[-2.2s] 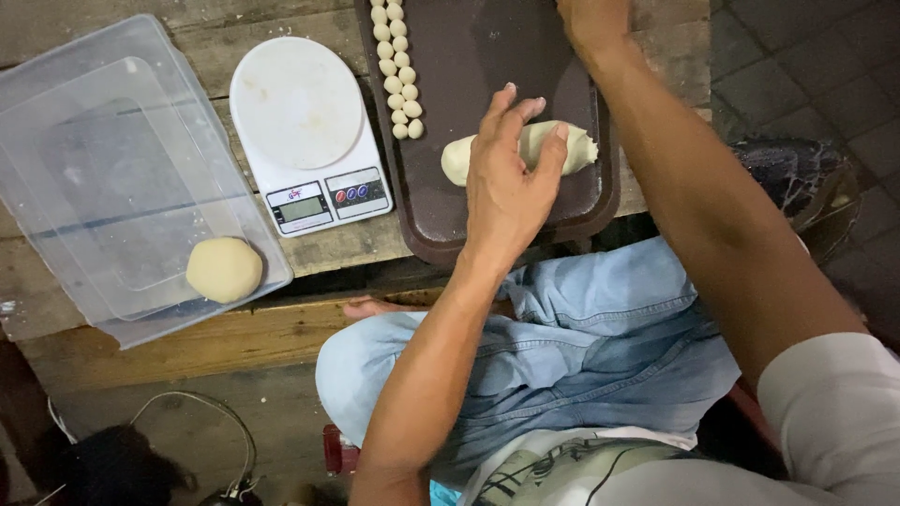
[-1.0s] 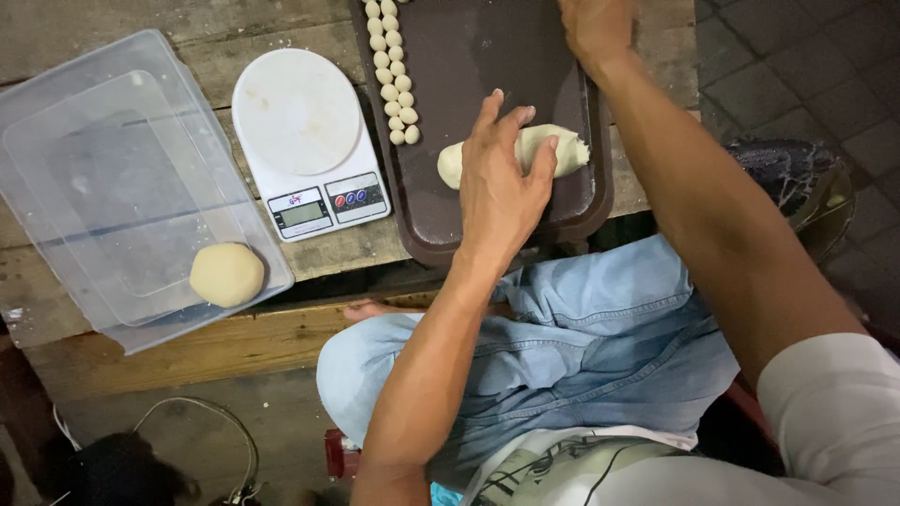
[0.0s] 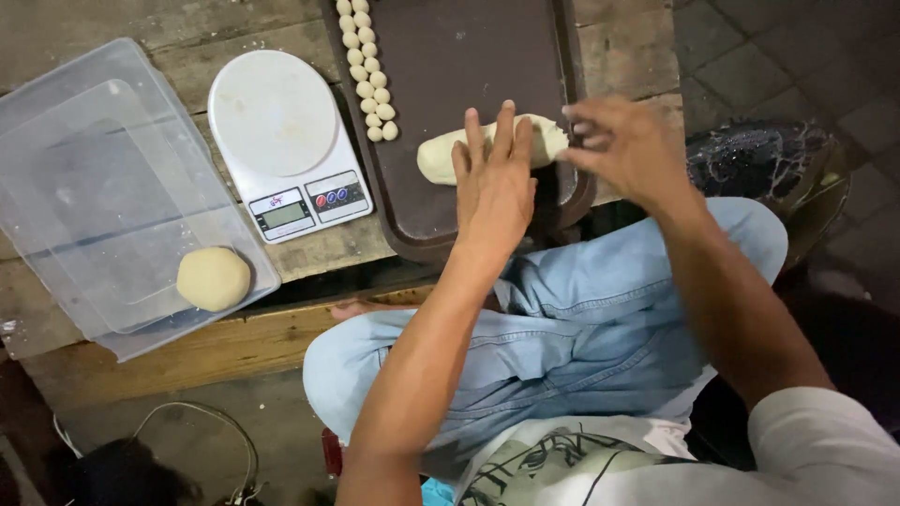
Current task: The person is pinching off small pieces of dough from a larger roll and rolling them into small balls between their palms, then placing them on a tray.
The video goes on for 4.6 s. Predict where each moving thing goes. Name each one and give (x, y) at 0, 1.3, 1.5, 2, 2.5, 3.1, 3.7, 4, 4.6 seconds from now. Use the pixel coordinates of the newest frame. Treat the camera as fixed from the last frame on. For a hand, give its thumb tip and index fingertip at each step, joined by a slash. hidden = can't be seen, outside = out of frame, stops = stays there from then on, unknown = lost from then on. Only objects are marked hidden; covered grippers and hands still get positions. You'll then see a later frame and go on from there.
long dough roll: (492, 148) (515, 135) (533, 136) stops
small dough piece: hidden (581, 131) (578, 132) (392, 115) (348, 99) (280, 101) (519, 93) (515, 97) (520, 88)
left hand: (525, 182)/(522, 122) (571, 152)/(560, 103) (596, 141)/(593, 109) (425, 75)/(423, 53) (303, 77)/(288, 48) (290, 105)/(270, 92) (521, 101)/(508, 75) (509, 91)/(502, 81) (522, 88)/(511, 70)
right hand: (564, 158)/(567, 111) (599, 137)/(595, 114) (582, 144)/(580, 119) (605, 126)/(599, 96) (607, 128)/(603, 105) (589, 128)/(583, 107) (541, 89)/(536, 75) (540, 94)/(531, 72) (546, 86)/(533, 78)

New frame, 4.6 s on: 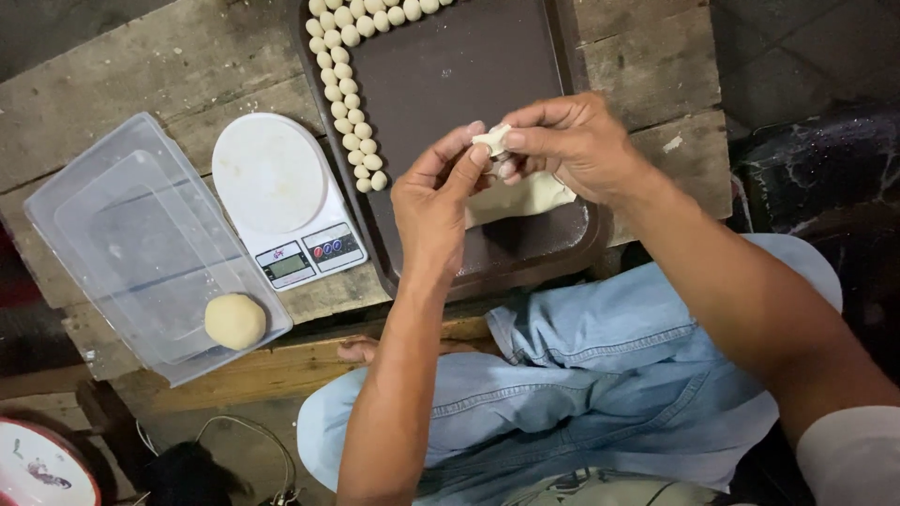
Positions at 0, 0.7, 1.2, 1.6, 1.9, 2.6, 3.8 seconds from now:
left hand: (480, 153)/(473, 128) (481, 146)/(488, 136) (482, 149)/(465, 128) (477, 149)/(483, 140) (484, 151)/(484, 140) (484, 149)/(478, 137) (485, 164)/(497, 136)
right hand: (515, 142)/(502, 132) (501, 149)/(504, 123) (501, 150)/(503, 124) (495, 155)/(500, 136) (523, 146)/(519, 138) (494, 153)/(497, 129) (502, 167)/(486, 126)

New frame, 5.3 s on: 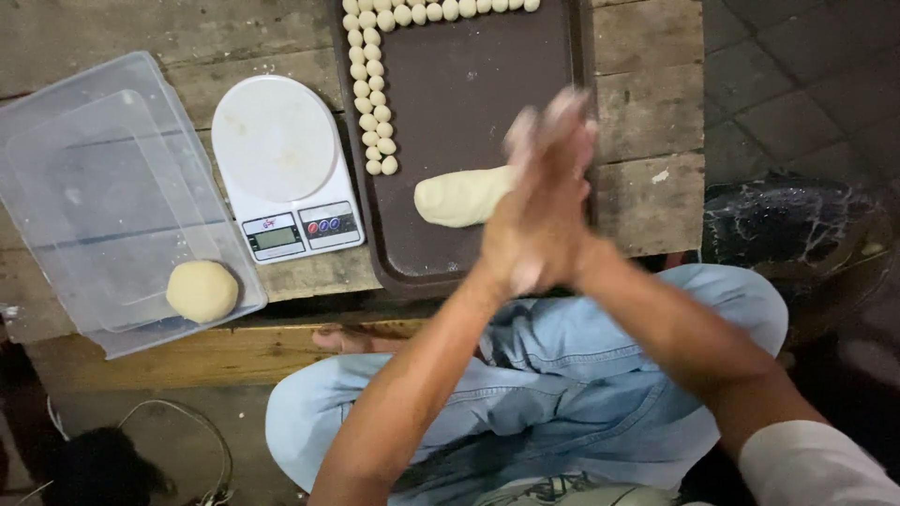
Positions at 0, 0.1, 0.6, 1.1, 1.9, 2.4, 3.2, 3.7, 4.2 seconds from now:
small dough piece: hidden hidden (531, 179) (545, 117) hidden hidden hidden hidden hidden
small dough piece: hidden hidden hidden hidden hidden hidden hidden (559, 169) (517, 127)
left hand: (531, 186)/(553, 157) (540, 164)/(577, 182) (494, 124)/(560, 100) (428, 127)/(478, 80) (415, 122)/(437, 80) (504, 164)/(493, 117) (523, 209)/(533, 144) (540, 193)/(528, 137) (523, 152)/(510, 113)
right hand: (520, 260)/(521, 158) (536, 195)/(561, 103) (600, 156)/(612, 56) (540, 130)/(550, 98) (568, 6)/(572, 4) (576, 168)/(577, 123) (544, 191)/(550, 170) (580, 171)/(575, 150) (591, 134)/(550, 107)

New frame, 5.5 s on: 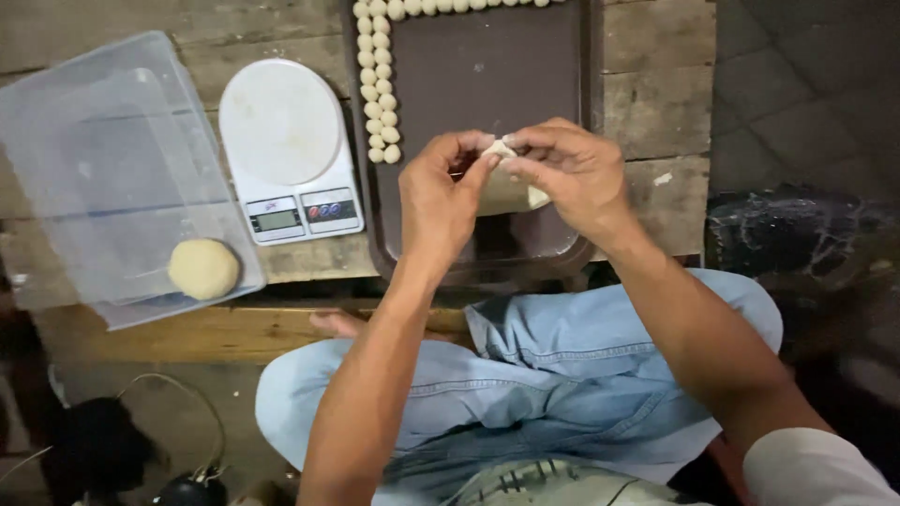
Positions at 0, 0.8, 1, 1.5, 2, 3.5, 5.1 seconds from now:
small dough piece: (498, 150) (508, 151) (510, 176) (500, 158) (513, 139) hidden hidden
left hand: (496, 159)/(489, 142) (513, 153)/(509, 148) (506, 161)/(509, 159) (496, 163)/(489, 146) (500, 159)/(489, 110) (503, 189)/(521, 156) (500, 166)/(543, 161)
right hand: (506, 166)/(516, 133) (520, 158)/(524, 141) (520, 170)/(527, 149) (507, 167)/(513, 149) (530, 150)/(532, 125) (477, 254)/(465, 154) (448, 253)/(460, 162)

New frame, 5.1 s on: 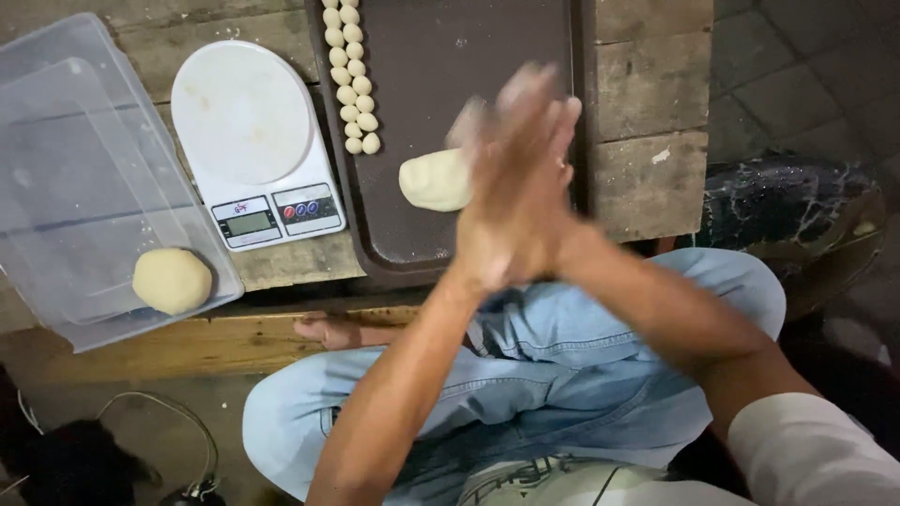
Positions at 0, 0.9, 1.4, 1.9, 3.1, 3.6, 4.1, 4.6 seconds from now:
long dough roll: (447, 179) (447, 179) (447, 179) (447, 179) (521, 244) (467, 240) (453, 199) (457, 202)
left hand: (509, 151)/(555, 144) (421, 111)/(492, 68) (429, 116)/(478, 72) (442, 114)/(483, 69) (511, 266)/(498, 247) (489, 291)/(447, 256) (536, 252)/(506, 230) (541, 266)/(512, 243)
right hand: (458, 254)/(471, 156) (486, 174)/(482, 138) unknown

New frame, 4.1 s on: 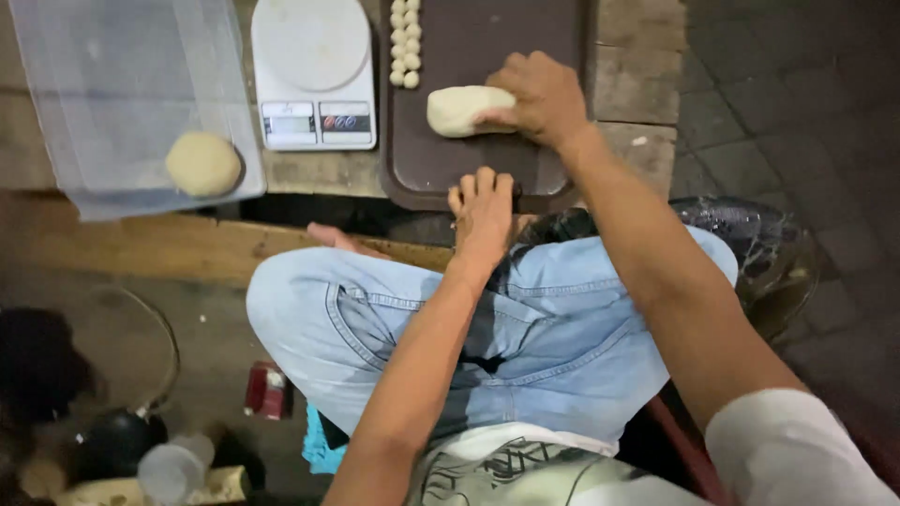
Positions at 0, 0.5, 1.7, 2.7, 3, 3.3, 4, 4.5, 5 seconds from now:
long dough roll: (485, 110) (492, 103) (534, 69) (547, 110) (548, 89) (555, 145) (552, 102) (552, 152) (550, 59)
left hand: (530, 217)/(509, 189) (533, 225)/(513, 197) (548, 229)/(530, 205) (556, 230)/(528, 201) (563, 232)/(537, 212) (545, 219)/(525, 180) (538, 221)/(526, 188) (573, 196)/(582, 150) (603, 22)/outside
right hand: (479, 117)/(495, 90) (488, 92)/(494, 65) (478, 24)/(513, 43) (498, 96)/(523, 50) (506, 35)/(533, 9) (499, 188)/(514, 134) (496, 120)/(522, 70) (585, 176)/(633, 155) (582, 170)/(620, 146)

